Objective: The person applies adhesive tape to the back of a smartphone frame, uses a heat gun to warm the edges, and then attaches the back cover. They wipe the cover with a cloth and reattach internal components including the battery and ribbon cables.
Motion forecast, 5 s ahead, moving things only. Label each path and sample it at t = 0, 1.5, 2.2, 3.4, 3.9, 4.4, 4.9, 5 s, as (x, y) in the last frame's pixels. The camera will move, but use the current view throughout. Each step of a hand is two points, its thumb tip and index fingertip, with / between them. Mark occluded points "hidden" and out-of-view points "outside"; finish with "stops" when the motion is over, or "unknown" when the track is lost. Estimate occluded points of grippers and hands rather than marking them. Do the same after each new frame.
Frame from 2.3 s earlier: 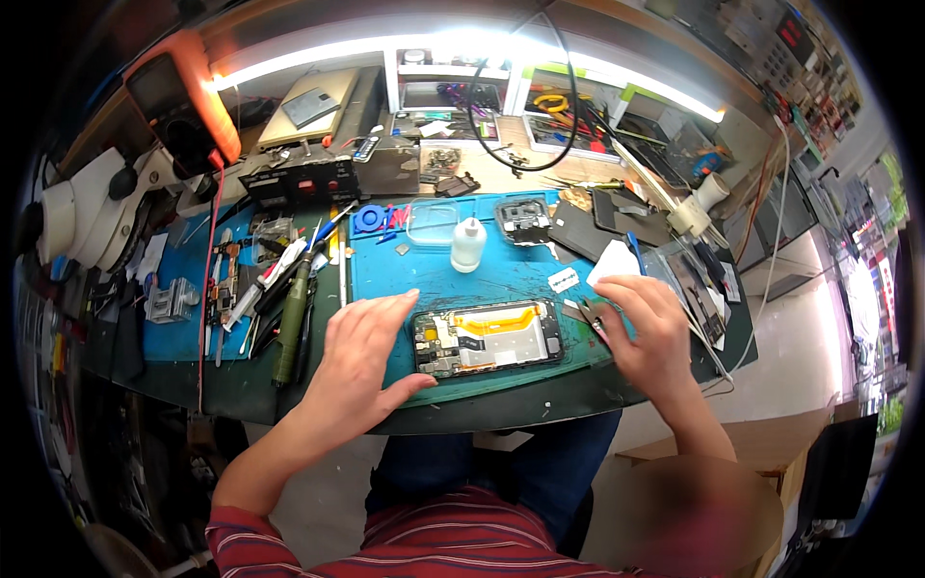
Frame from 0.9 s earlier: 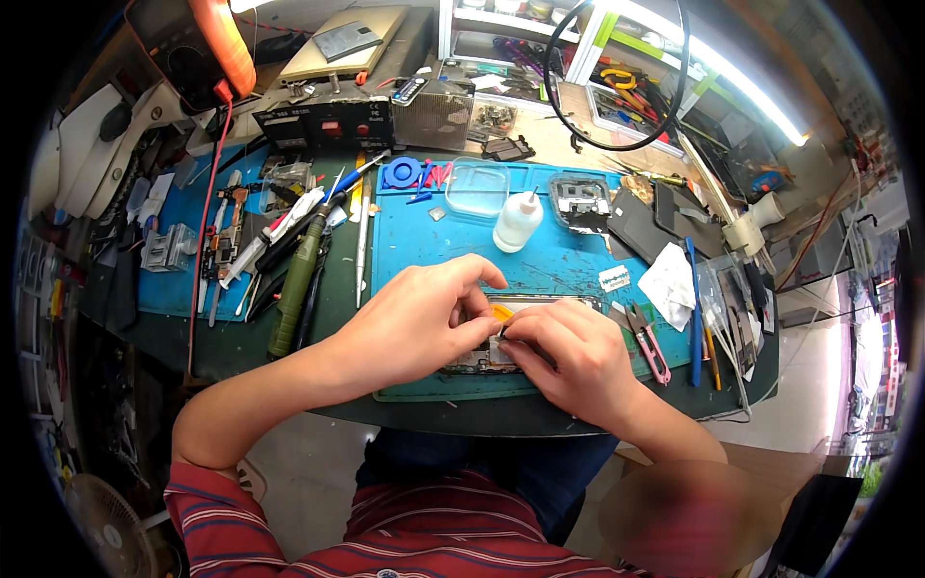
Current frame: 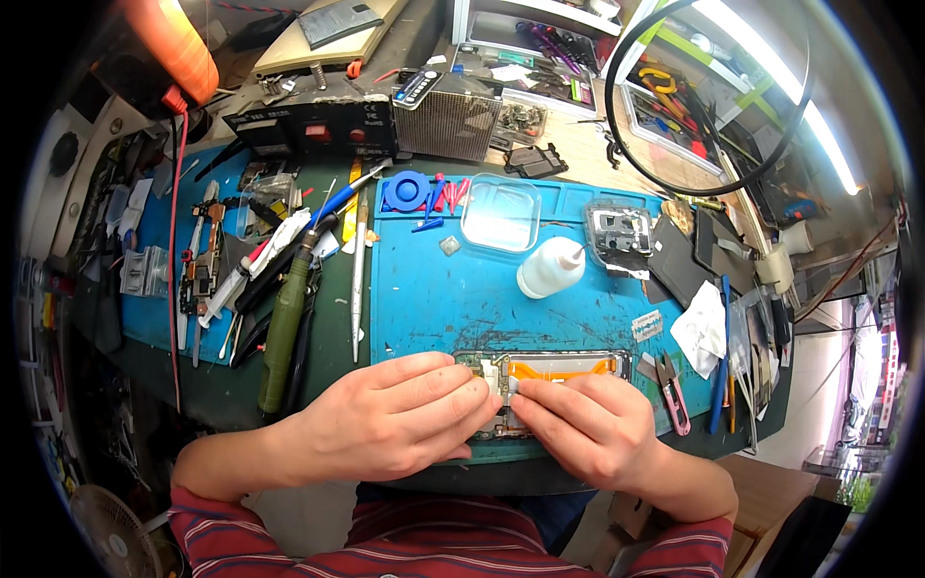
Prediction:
left hand: (457, 445)/(493, 401) (456, 446)/(491, 402) (454, 445)/(493, 401) (452, 439)/(494, 402) (449, 436)/(496, 398) (445, 399)/(494, 394) (454, 398)/(493, 388) (462, 398)/(492, 389)
right hand: (550, 428)/(527, 396) (546, 428)/(520, 399) (546, 429)/(520, 398) (546, 427)/(519, 399) (558, 395)/(549, 372) (566, 378)/(557, 351) (553, 403)/(540, 382) (557, 411)/(542, 389)

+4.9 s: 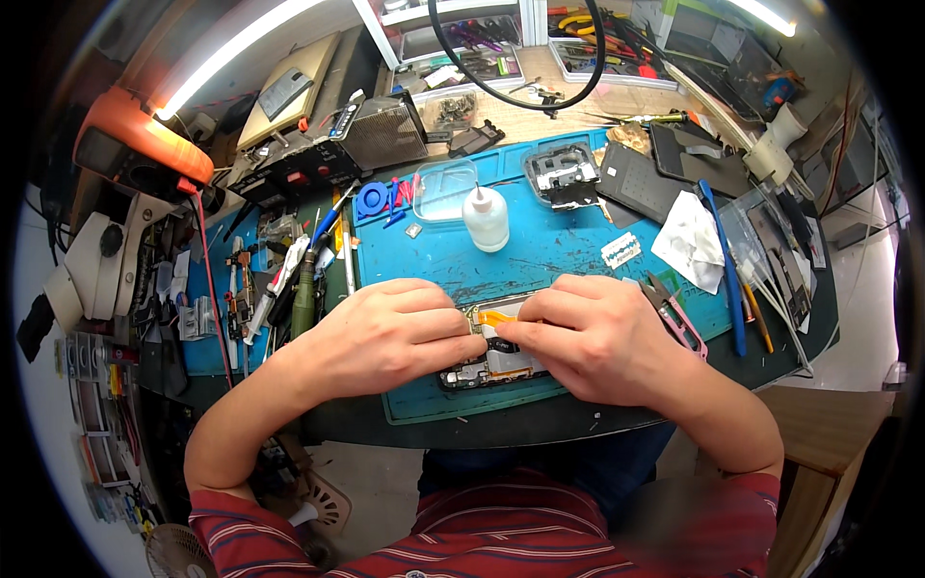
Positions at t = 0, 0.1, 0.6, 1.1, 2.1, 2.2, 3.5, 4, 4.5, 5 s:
white wiping cloth: (689, 241) (689, 241) (689, 241) (689, 241) (689, 241) (689, 241) (689, 241) (787, 178) (705, 232) (705, 232)
left hand: (445, 358)/(476, 343) (449, 356)/(473, 343) (451, 357)/(479, 342) (465, 347)/(482, 339) (434, 324)/(465, 311) (433, 324)/(465, 311) (428, 321)/(455, 313) (429, 325)/(453, 313) (429, 326)/(451, 309) (437, 317)/(452, 299)
right hand: (540, 349)/(516, 328) (546, 356)/(521, 335) (548, 367)/(521, 342) (559, 345)/(513, 337) (729, 135)/(721, 122) (725, 133)/(717, 122) (730, 236)/(745, 221) (793, 195)/(795, 175) (573, 148)/(563, 133) (273, 120)/(310, 87)

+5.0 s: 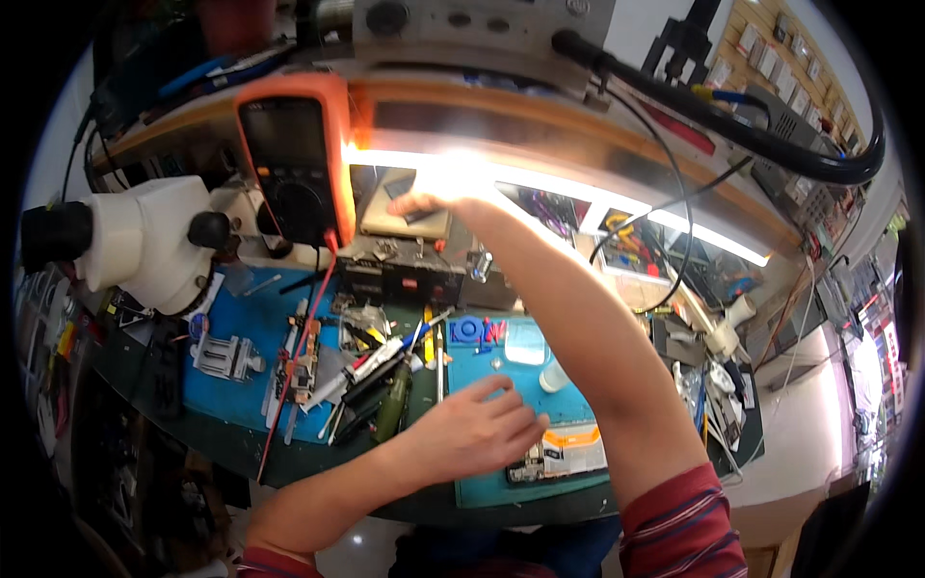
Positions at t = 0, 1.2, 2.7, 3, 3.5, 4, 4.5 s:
black phone battery with orange tab: (410, 201) (600, 428) (569, 449) (572, 450) stops
small translucent squeeze bottle: (554, 376) (554, 376) (554, 376) (554, 376) (554, 376) (602, 277) (589, 257)
left hand: (519, 429)/(536, 418) (495, 450)/(515, 434) (509, 497)/(546, 464) (528, 506)/(558, 460) (542, 471)/(553, 437) (471, 378)/(480, 349) (440, 362)/(451, 330)
right hand: (385, 209)/(417, 194) (595, 453)/(599, 405) (597, 467)/(599, 418) (589, 497)/(593, 451) (600, 396)/(605, 361) (585, 293)/(595, 272) (599, 295)/(609, 265)

